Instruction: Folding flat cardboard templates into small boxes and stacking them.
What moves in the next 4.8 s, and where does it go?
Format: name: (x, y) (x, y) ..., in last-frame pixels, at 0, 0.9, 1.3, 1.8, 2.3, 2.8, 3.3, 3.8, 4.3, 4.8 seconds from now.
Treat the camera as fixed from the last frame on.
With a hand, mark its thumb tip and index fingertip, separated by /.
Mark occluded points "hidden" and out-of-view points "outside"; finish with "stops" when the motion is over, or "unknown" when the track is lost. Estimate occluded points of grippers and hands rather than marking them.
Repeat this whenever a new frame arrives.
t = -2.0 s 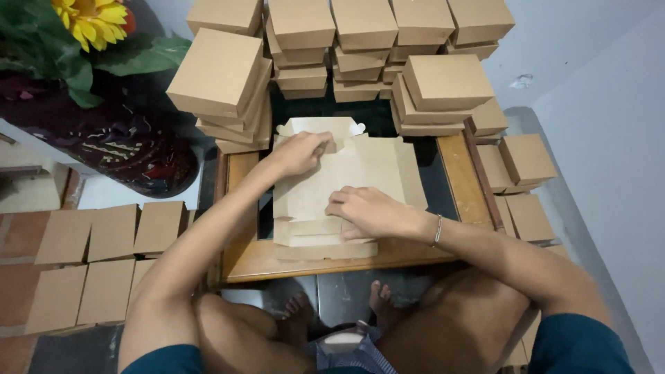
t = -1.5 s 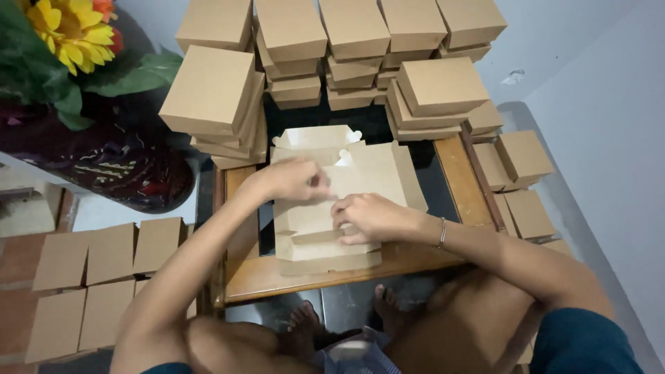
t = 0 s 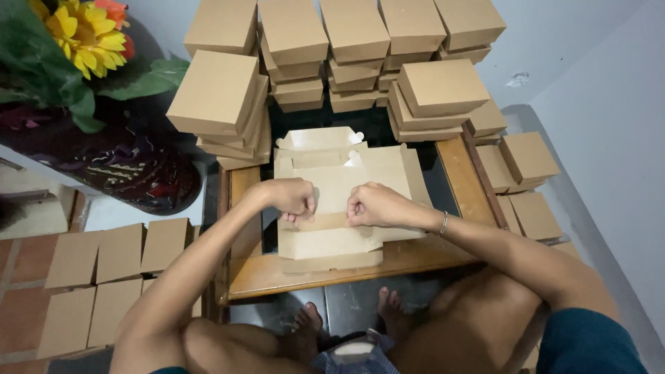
flat kraft cardboard box template: (351, 194) (353, 195) (353, 196) (353, 196) (352, 195) (353, 194) (342, 192) (335, 195) stops
left hand: (307, 218)/(307, 220) (313, 217)/(305, 216) (316, 215)/(309, 208) (316, 215)/(305, 215) (327, 216)/(324, 206) (352, 223)/(350, 215) (335, 213)/(337, 212) (341, 226)/(341, 223) (346, 223)/(341, 223) (316, 146)/(310, 135)
right hand: (348, 224)/(356, 221) (336, 231)/(342, 220) (314, 233)/(327, 216) (315, 236)/(335, 212) (346, 231)/(360, 205) (357, 228)/(362, 207) (346, 224)/(355, 203) (359, 249)/(351, 213) (362, 249)/(354, 216) (366, 250)/(353, 219)

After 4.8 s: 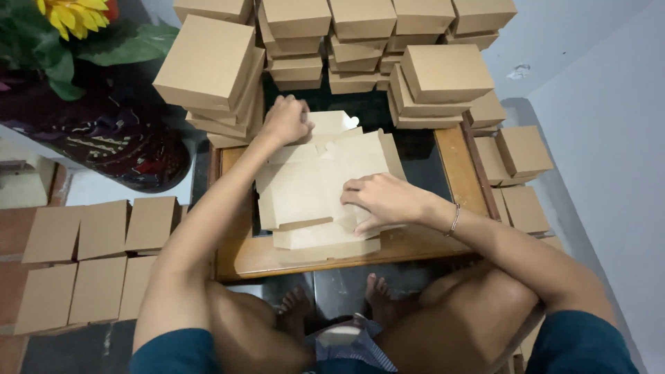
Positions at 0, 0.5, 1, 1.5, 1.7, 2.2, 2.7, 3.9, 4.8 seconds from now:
flat kraft cardboard box template: (330, 181) (331, 180) (333, 178) (329, 175) (330, 175) (331, 176) (331, 174) (310, 186) (303, 187)
left hand: (312, 127)/(306, 115) (317, 123)/(317, 115) (329, 188)/(319, 195) (333, 206)/(311, 207) (334, 204)/(311, 206) (332, 200)/(313, 205) (332, 201)/(311, 206) (309, 220)/(303, 217) (337, 223)/(329, 220)
right hand: (358, 235)/(347, 204) (352, 232)/(343, 211) (343, 198)/(346, 200) (343, 199)/(354, 191) (343, 203)/(353, 191) (332, 212)/(350, 191) (349, 206)/(365, 184) (354, 183)/(359, 155) (344, 184)/(353, 123)

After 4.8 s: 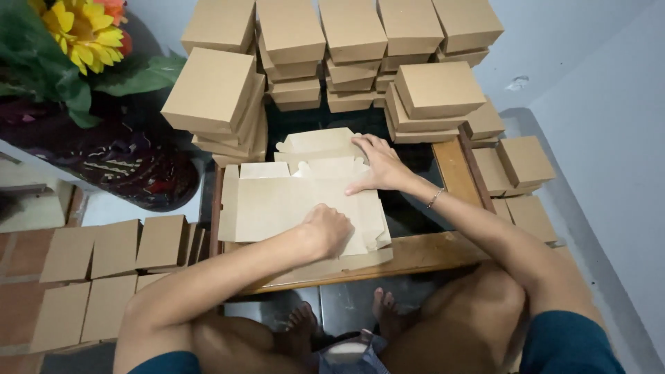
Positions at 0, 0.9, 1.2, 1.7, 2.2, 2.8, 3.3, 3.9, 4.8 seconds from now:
left hand: (340, 238)/(332, 236) (342, 254)/(343, 227) (340, 261)/(343, 226) (322, 260)/(334, 230) (328, 256)/(330, 232) (326, 256)/(328, 230) (320, 236)/(317, 227) (301, 228)/(305, 228) (311, 235)/(311, 227)
right hand: (345, 199)/(352, 140) (341, 197)/(350, 150) (344, 195)/(346, 163) (355, 271)/(344, 217) (359, 263)/(353, 233) (353, 261)/(356, 234) (348, 263)/(352, 238) (358, 257)/(355, 227) (345, 250)/(348, 230)

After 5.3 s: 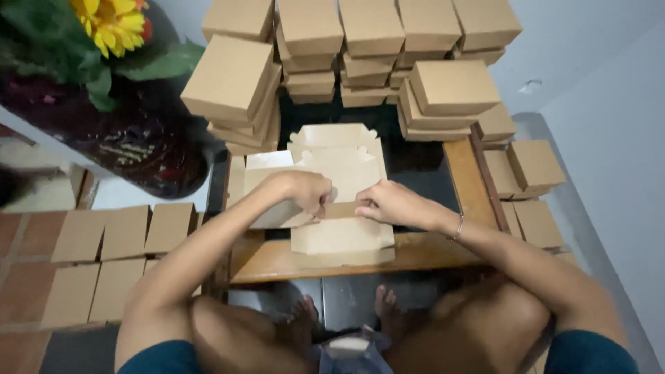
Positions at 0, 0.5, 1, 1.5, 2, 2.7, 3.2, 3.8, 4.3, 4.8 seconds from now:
left hand: (321, 219)/(319, 212) (321, 211)/(321, 198) (321, 207)/(317, 190) (322, 222)/(326, 177) (355, 222)/(347, 179) (371, 214)/(364, 206) (365, 211)/(355, 213) (364, 214)/(355, 213) stops
right hand: (361, 213)/(366, 215) (357, 221)/(372, 202) (325, 221)/(352, 201) (360, 221)/(380, 197) (364, 214)/(379, 201) (384, 243)/(386, 207) (373, 239)/(377, 207) (372, 212)/(376, 205) (374, 220)/(376, 203) (372, 224)/(377, 205)

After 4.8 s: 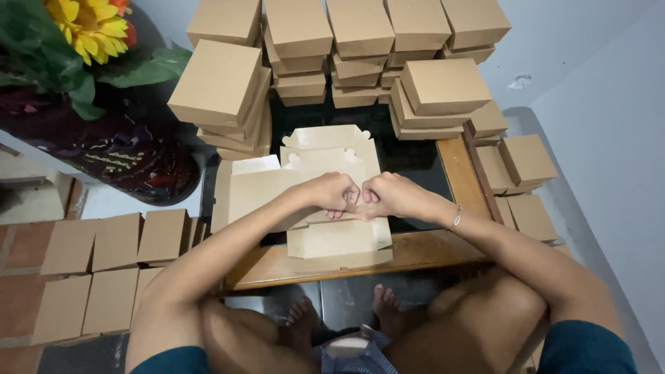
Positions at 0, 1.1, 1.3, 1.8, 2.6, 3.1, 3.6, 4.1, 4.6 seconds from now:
flat kraft cardboard box template: (294, 193) (299, 194) (299, 197) (302, 201) (315, 203) (345, 137) (369, 175) (392, 196) (385, 201)
left hand: (354, 213)/(347, 212) (321, 187)/(324, 175) (320, 182)/(326, 159) (322, 187)/(327, 156) (343, 154)/(340, 154) (290, 99)/(286, 79) (306, 156)/(296, 144) (314, 177)/(313, 174) (329, 246)/(322, 222)
right hand: (368, 224)/(372, 205) (380, 223)/(381, 214) (383, 224)/(382, 214) (394, 231)/(388, 219) (404, 252)/(403, 226) (415, 243)/(397, 215) (423, 161)/(421, 163) (415, 149)/(414, 150) (352, 234)/(353, 216)

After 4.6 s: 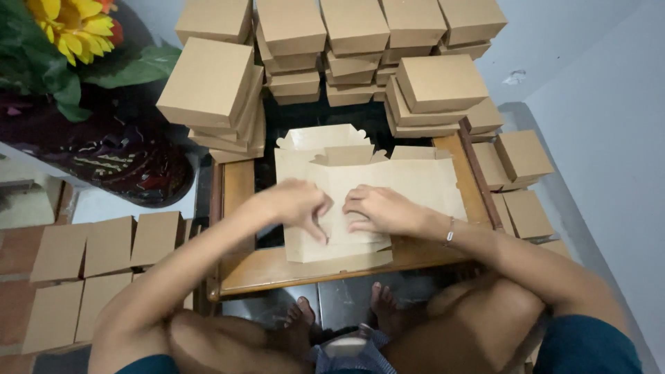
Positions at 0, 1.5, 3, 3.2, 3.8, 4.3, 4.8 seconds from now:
flat kraft cardboard box template: (379, 199) (376, 198) (378, 198) (379, 198) (374, 185) (365, 183) (359, 184)
left hand: (323, 246)/(316, 221) (312, 219)/(314, 215) (334, 174)/(338, 163) (336, 171)/(341, 173) (331, 154)/(333, 164) (320, 167)/(328, 142) (330, 218)/(316, 209)
right hand: (347, 233)/(348, 214) (322, 228)/(339, 214) (326, 228)/(339, 215) (335, 225)/(340, 213) (348, 209)/(355, 199) (356, 245)/(349, 215) (348, 234)/(345, 212)

